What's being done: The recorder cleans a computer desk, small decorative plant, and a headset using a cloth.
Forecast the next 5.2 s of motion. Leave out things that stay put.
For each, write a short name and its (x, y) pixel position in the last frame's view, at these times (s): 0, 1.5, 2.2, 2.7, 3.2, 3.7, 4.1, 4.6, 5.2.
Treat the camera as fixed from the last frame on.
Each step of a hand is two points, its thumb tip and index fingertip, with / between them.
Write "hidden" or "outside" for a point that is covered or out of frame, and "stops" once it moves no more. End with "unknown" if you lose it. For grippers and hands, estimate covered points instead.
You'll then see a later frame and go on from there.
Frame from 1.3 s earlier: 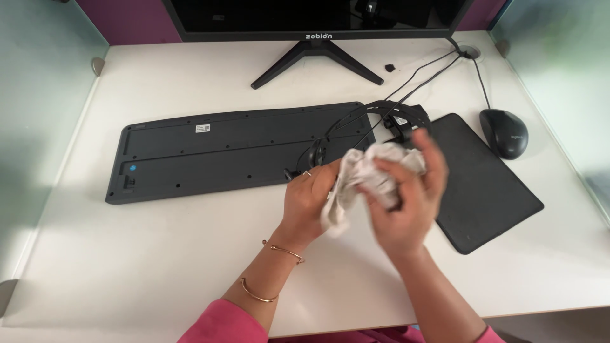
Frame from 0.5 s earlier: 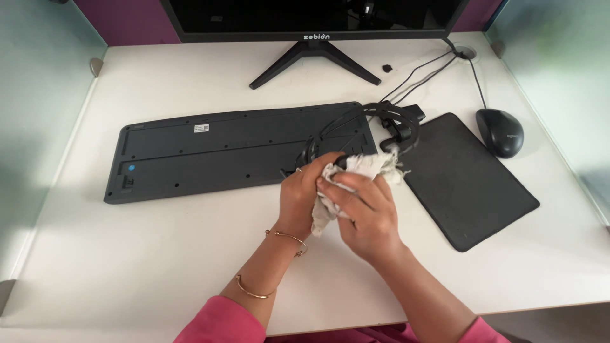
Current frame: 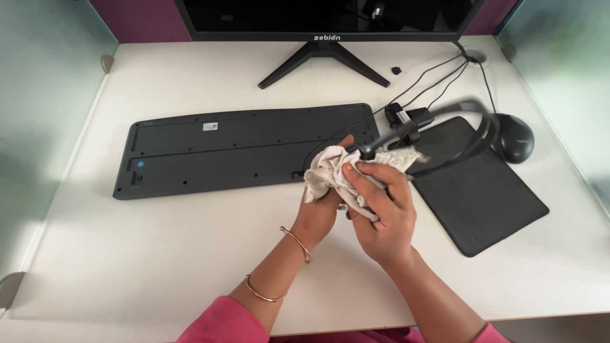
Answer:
black headset with microphone: (405, 148) (392, 141) (396, 148) (393, 158) (378, 157) (361, 158) (372, 158) (376, 156) (367, 162)
white cleaning cloth: (351, 173) (366, 172) (444, 154) (431, 154) (423, 151) (388, 158) (419, 142) (404, 130) (387, 137)
left hand: (356, 180)/(353, 143) (346, 171)/(347, 161) (362, 184)/(350, 160) (368, 193)/(359, 168) (363, 180)/(358, 167) (348, 172)/(347, 151) (352, 169)/(351, 141) (359, 172)/(357, 145) (348, 171)/(352, 143)
right hand: (353, 194)/(351, 169) (361, 193)/(358, 171) (465, 159)/(484, 156) (458, 163)/(452, 134) (434, 141)/(440, 119) (415, 162)/(404, 128) (442, 140)/(442, 113) (429, 133)/(434, 102) (402, 148)/(388, 124)

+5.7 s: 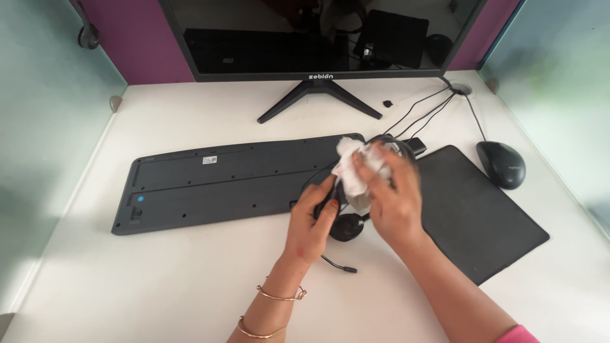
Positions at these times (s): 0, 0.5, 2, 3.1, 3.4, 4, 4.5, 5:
black headset with microphone: (355, 195) (374, 186) (341, 167) (385, 165) (343, 143) (358, 146) (355, 144) (345, 151)
white cleaning cloth: (360, 169) (366, 174) (378, 179) (388, 167) (396, 167) (367, 188) (369, 176) (369, 170)
left hand: (336, 203)/(338, 174) (342, 203)/(348, 180) (302, 185)/(316, 182) (366, 221)/(359, 200) (326, 184)/(322, 167) (339, 193)/(341, 178) (338, 193)/(337, 176) (345, 201)/(340, 180)
right hand: (372, 180)/(355, 160) (368, 191)/(354, 169) (394, 176)/(385, 159) (418, 162)/(416, 146) (437, 157)/(429, 157) (353, 205)/(348, 198) (358, 201)/(354, 193) (366, 193)/(353, 182)

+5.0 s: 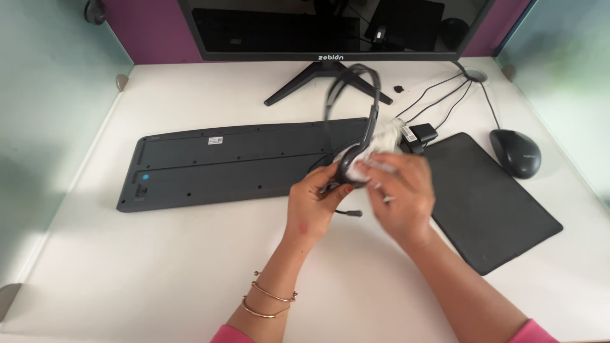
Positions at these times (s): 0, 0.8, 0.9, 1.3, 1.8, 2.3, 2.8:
black headset with microphone: (353, 133) (328, 134) (328, 134) (336, 134) (339, 132) (340, 131) (344, 134)
white cleaning cloth: (378, 152) (375, 161) (377, 157) (375, 160) (378, 153) (371, 157) (370, 162)
left hand: (352, 185)/(347, 163) (340, 173)/(353, 156) (340, 172)/(352, 157) (339, 173)/(354, 156) (342, 173)/(355, 160) (336, 171)/(353, 160) (337, 172)/(352, 160)
right hand: (374, 177)/(362, 165) (363, 186)/(353, 182) (362, 187)/(351, 178) (366, 180)/(355, 174) (369, 176)/(360, 167) (365, 180)/(353, 167) (361, 182)/(349, 171)

